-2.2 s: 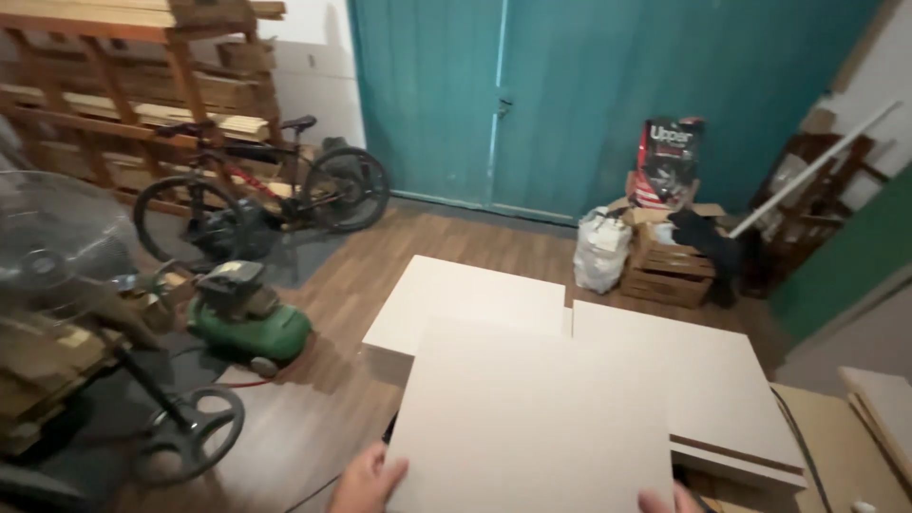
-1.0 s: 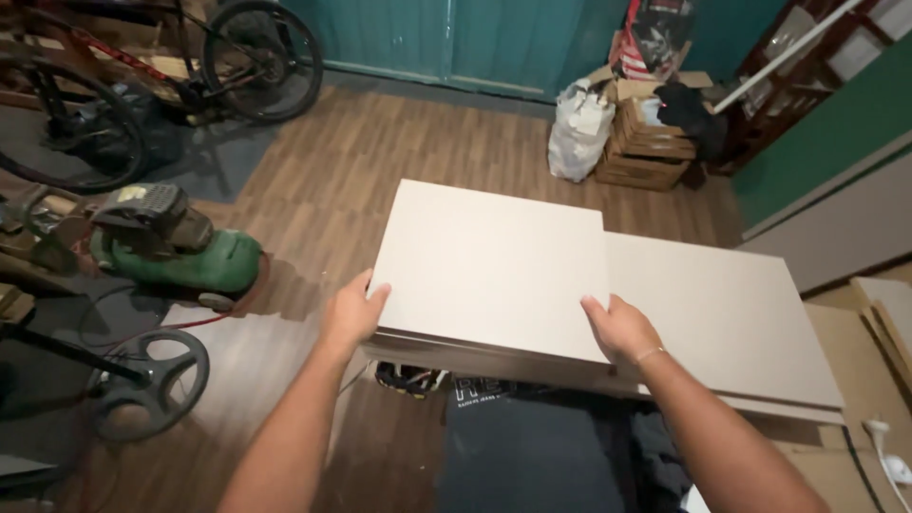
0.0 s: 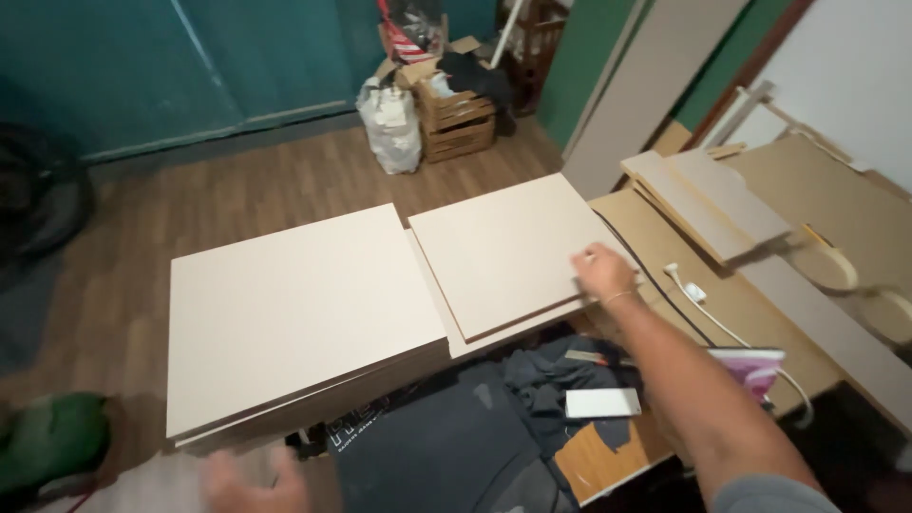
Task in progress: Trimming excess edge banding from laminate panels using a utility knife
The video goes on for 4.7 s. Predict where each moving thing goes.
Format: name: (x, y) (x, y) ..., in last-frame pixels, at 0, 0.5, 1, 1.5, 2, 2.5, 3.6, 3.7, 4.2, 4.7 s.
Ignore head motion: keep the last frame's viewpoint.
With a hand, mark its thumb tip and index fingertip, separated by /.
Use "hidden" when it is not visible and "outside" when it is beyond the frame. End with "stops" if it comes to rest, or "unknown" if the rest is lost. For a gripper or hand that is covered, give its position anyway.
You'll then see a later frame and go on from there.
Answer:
light laminate panel: (516, 254) (515, 257) (527, 242) (536, 240) (554, 230) (586, 207) (454, 511) outside outside (427, 506)
left hand: (283, 450)/(243, 450) (510, 372)/(465, 347) (529, 343)/(488, 324) (522, 337)/(488, 322) (523, 331)/(498, 314) (503, 333)/(470, 325) outside outside outside outside
right hand: (572, 260)/(581, 260) (587, 228)/(599, 240) (590, 211)/(604, 222) (605, 206)/(621, 228) (631, 187)/(641, 206) (689, 189)/(692, 181) (578, 460)/(563, 425) (588, 470)/(584, 457) outside (646, 453)/(645, 453)

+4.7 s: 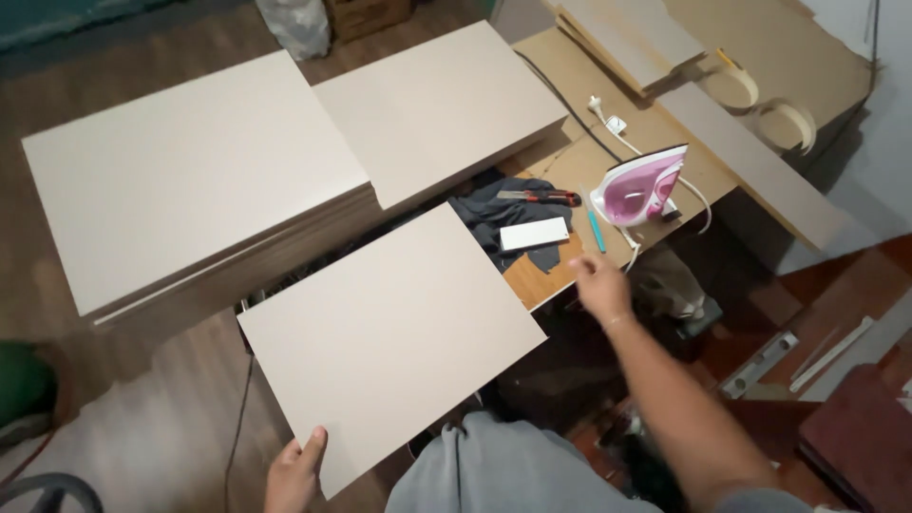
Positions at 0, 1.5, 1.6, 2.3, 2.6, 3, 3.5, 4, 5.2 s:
light laminate panel: (388, 339) (398, 322) stops
red and black utility knife: (539, 197) (537, 189) (559, 203) (576, 306) (588, 299) (605, 293) (581, 300) (562, 331) (606, 326)
left hand: (321, 429)/(312, 466) (400, 436)/(410, 433) (374, 459)/(384, 449) (366, 318)/(303, 318) (474, 275)/(429, 248) (294, 354)/(257, 384) (473, 336)/(448, 290) (452, 319)/(431, 273) (493, 321)/(462, 278)
right hand: (576, 263)/(575, 265) (545, 203)/(553, 214) (551, 215)/(556, 215) (568, 322)/(564, 316) (577, 316)/(573, 313) (592, 309)/(590, 310) (571, 317)/(570, 316) (552, 341)/(551, 343) (592, 311)/(582, 319)

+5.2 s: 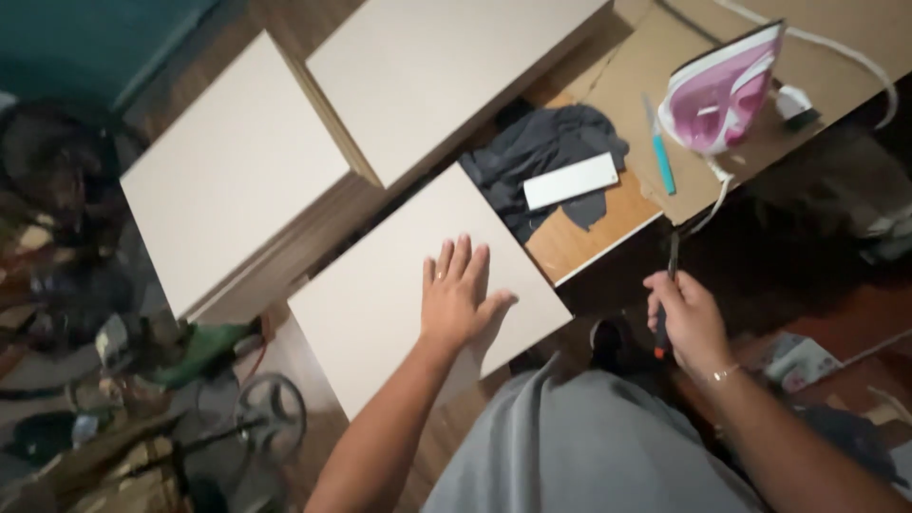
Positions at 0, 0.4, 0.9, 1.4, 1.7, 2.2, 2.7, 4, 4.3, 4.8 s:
red and black utility knife: (667, 296) (664, 287) (675, 297) (650, 311) (605, 308) (608, 331) (604, 358) (602, 334) (600, 335) (607, 329)
left hand: (513, 297)/(483, 246) (516, 289)/(491, 243) (505, 306)/(481, 273) (498, 299)/(463, 250) (496, 238)/(457, 195) (491, 221)/(457, 181) (486, 216)/(457, 175) stops
right hand: (659, 272)/(646, 279) (657, 262)/(645, 269) (669, 271)/(656, 279) (637, 291)/(631, 296) (601, 302)/(592, 312) (605, 313)/(586, 322) (593, 325)/(571, 331) (588, 318)/(577, 319) (588, 325)/(576, 323) (603, 306)/(584, 298)

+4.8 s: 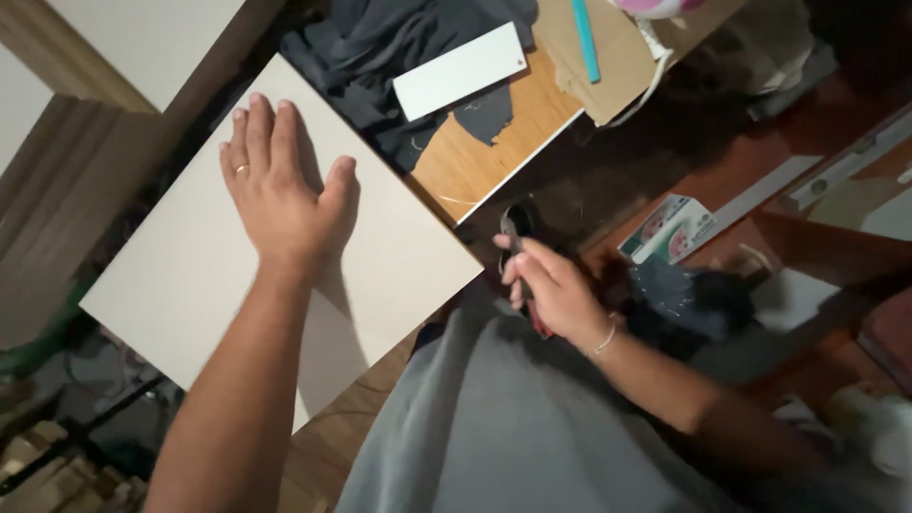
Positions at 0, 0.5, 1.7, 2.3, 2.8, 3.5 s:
red and black utility knife: (526, 282) (504, 285) (496, 277) (496, 279) (498, 284) (502, 294)
right hand: (518, 258)/(496, 245) (487, 266)/(475, 282) (482, 264)/(486, 282) (483, 267)/(494, 289) (487, 271)/(489, 289) (491, 273)/(488, 298)

